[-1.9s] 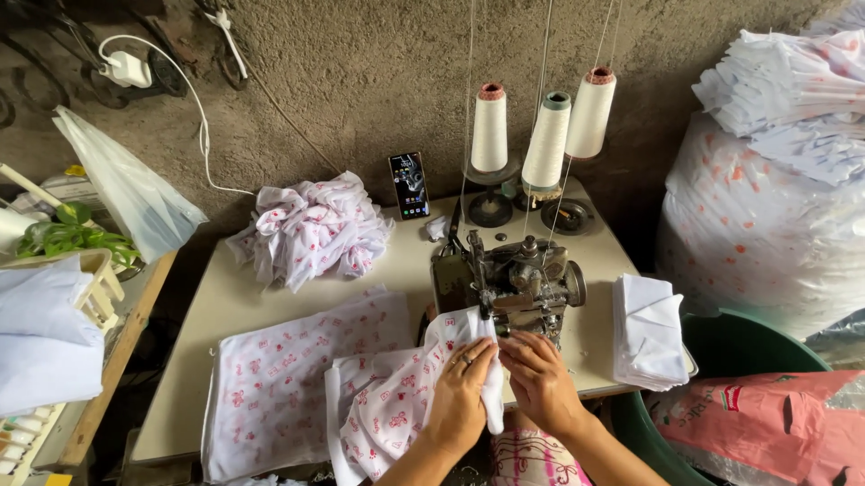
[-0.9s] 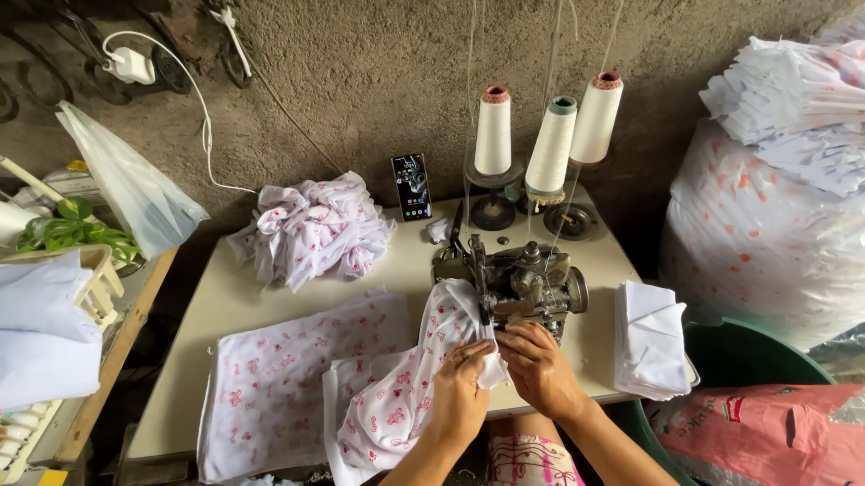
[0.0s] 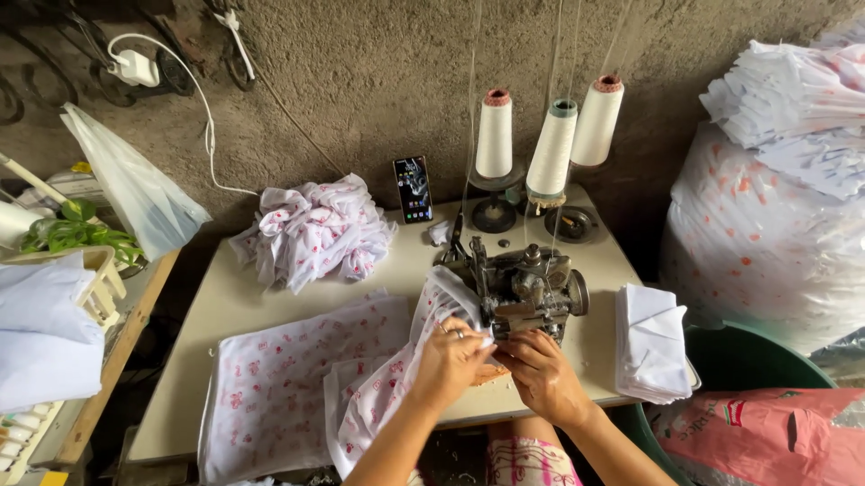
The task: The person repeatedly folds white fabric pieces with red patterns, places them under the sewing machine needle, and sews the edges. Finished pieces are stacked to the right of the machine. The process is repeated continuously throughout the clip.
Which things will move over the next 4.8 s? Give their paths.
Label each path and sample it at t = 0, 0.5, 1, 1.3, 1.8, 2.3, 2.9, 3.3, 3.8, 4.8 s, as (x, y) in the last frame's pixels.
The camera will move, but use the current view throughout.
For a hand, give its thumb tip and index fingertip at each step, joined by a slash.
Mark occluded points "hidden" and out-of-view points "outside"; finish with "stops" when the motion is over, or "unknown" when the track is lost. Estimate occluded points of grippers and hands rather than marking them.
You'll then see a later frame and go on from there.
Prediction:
white fabric piece with red pattern: (395, 378) (390, 382) (386, 391) (380, 411) (421, 408) (342, 246) (324, 236) stops
white fabric piece with red pattern: (286, 383) (286, 383) (286, 383) (286, 383) (286, 383) (286, 383) (306, 384) (303, 385) stops
left hand: (494, 346)/(490, 345) (492, 347)/(493, 331) (460, 314)/(466, 300) (453, 350)/(452, 347) (525, 417)/(515, 362) (323, 280)/(255, 285) (396, 411)/(399, 409) (395, 407)/(400, 408) (400, 400)/(400, 399) (383, 384)/(389, 393)
right hand: (510, 362)/(491, 354) (526, 352)/(513, 342) (511, 390)/(506, 376) (459, 440)/(458, 394) (485, 431)/(476, 409) (459, 438)/(450, 408) (431, 422)/(427, 420) (404, 403)/(407, 408) (400, 400)/(399, 405) (406, 396)/(413, 388)

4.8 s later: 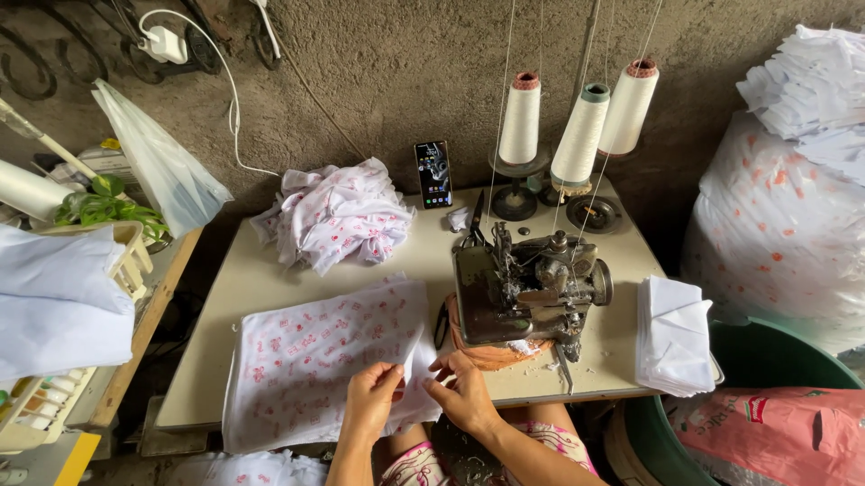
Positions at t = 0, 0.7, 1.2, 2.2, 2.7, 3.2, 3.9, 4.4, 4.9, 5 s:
white fabric piece with red pattern: (328, 364) (326, 364) (325, 365) (350, 432) (462, 384) (432, 378) (431, 377) (460, 405) stops
plain white fabric strip: (677, 329) (677, 329) (677, 329) (677, 329) (677, 329) (677, 329) (678, 333) (636, 350) (549, 390) (520, 379)
left hand: (403, 368)/(409, 377) (400, 363)/(404, 377) (408, 386)/(402, 366) (229, 392)/(232, 388) (500, 303)/(494, 297) (537, 357)/(519, 317) (534, 382)/(525, 347) (637, 435)/(602, 357) (536, 366)/(556, 383) (507, 352)/(524, 362)
right hand: (426, 380)/(432, 373) (422, 376)/(421, 380) (411, 368)/(408, 376) (440, 393)/(446, 394) (521, 410)/(476, 391) (507, 404)/(496, 413) (690, 322)/(684, 317) (647, 341)/(635, 321) (570, 390)/(561, 321) (537, 397)/(531, 380)

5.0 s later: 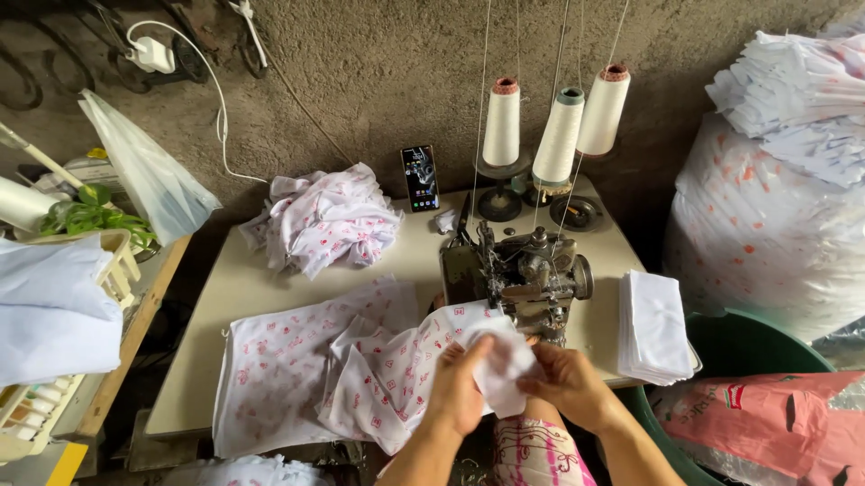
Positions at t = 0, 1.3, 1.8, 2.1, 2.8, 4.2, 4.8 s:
white fabric piece with red pattern: (403, 374) (403, 374) (403, 374) (403, 374) (411, 367) (418, 357) (423, 352)
plain white fabric strip: (500, 364) (497, 365) (488, 355) (503, 358) (496, 371) (493, 353) (495, 327)
left hand: (489, 341)/(506, 351) (467, 322)/(457, 319) (445, 297)/(444, 290) (477, 296)/(479, 291) (481, 309)/(472, 303) (490, 348)/(501, 330) (496, 354)/(498, 329)
right hand: (520, 385)/(514, 369) (512, 441)/(516, 434) (526, 408)/(552, 429) (526, 414)/(560, 437) (506, 434)/(501, 438) (512, 357)/(499, 343) (511, 349)/(500, 336)

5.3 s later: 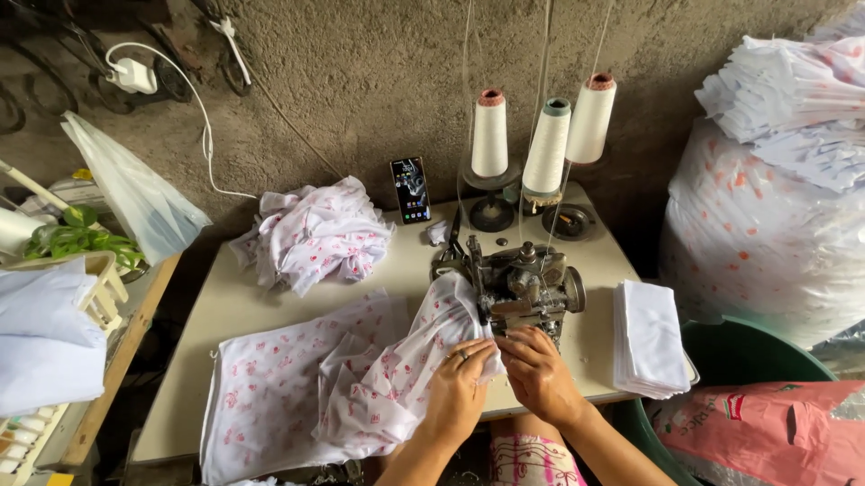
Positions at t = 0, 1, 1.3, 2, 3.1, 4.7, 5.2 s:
white fabric piece with red pattern: (396, 378) (385, 371) (381, 371) (383, 386) (384, 393) (404, 468) (415, 406)
plain white fabric strip: (476, 317) (455, 292) (451, 287) hidden hidden hidden (309, 391)
left hand: (492, 365)/(494, 344) (488, 345)/(488, 338) (485, 336)/(482, 335) (481, 352)/(484, 343) (328, 339)/(328, 341) (315, 442)/(300, 441) (477, 324)/(460, 338)
right hand: (503, 358)/(494, 352) (511, 358)/(502, 348) (522, 407)/(517, 369) (486, 401)/(479, 396) outside/(425, 458) (468, 453)/(464, 436) (496, 407)/(473, 389)

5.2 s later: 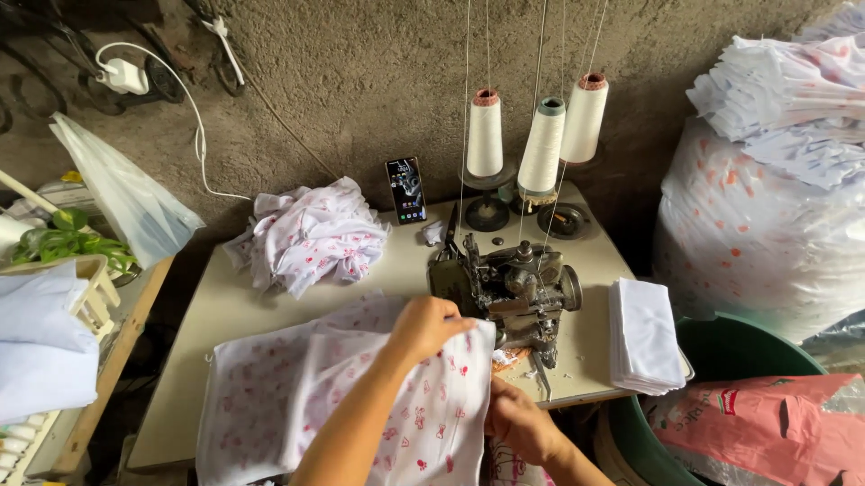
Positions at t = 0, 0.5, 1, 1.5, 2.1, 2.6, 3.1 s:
white fabric piece with red pattern: (412, 405) (381, 404) (378, 403) (389, 400) stops
plain white fabric strip: (649, 332) (649, 332) (649, 332) (641, 324) (676, 315) (559, 389) (464, 375)
left hand: (473, 324)/(457, 337) (482, 370)/(480, 332) (502, 354)/(485, 321) (591, 373)/(597, 368) (618, 392)/(629, 359) (572, 364)/(576, 371) (443, 334)/(443, 337)
right hand: (493, 406)/(469, 387) (481, 406)/(475, 411) (505, 406)/(502, 402) (628, 361)/(637, 364) (723, 344)/(718, 339) (582, 386)/(598, 313) (496, 406)/(492, 405)

